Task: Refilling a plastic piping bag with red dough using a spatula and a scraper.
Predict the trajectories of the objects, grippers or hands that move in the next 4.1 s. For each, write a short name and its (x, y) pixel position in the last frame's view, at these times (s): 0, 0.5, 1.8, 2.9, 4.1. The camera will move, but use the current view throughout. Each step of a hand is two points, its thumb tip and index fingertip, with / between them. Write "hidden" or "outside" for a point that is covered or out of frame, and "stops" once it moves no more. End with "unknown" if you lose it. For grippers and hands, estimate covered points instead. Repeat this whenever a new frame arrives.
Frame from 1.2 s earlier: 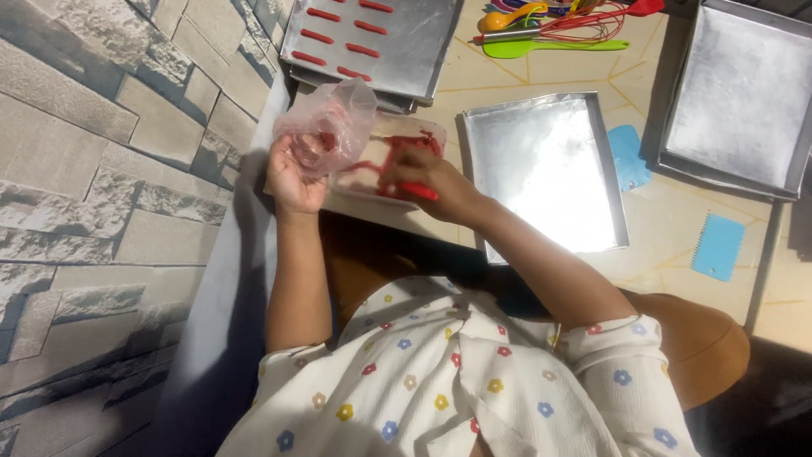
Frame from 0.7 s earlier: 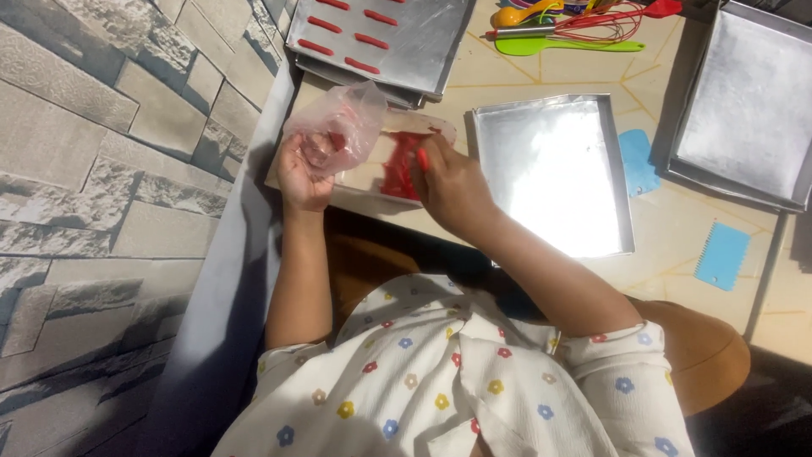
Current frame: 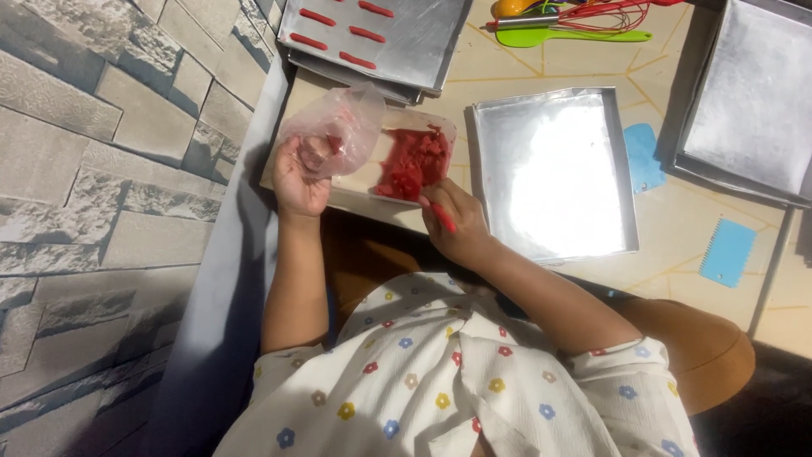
clear plastic piping bag: (336, 129) (337, 129) (373, 136) (395, 142) (375, 151)
red slotted spatula: (428, 203) (442, 182) (451, 183) (427, 213) (442, 188)
left hand: (289, 129)/(301, 139) (291, 130)/(299, 143) (356, 122)/(341, 107) (384, 130)/(371, 131) (349, 131)/(349, 132)
right hand: (420, 197)/(420, 196) (445, 175)/(438, 181) (457, 201)/(447, 197) (415, 226)/(414, 216) (452, 198)/(444, 202)

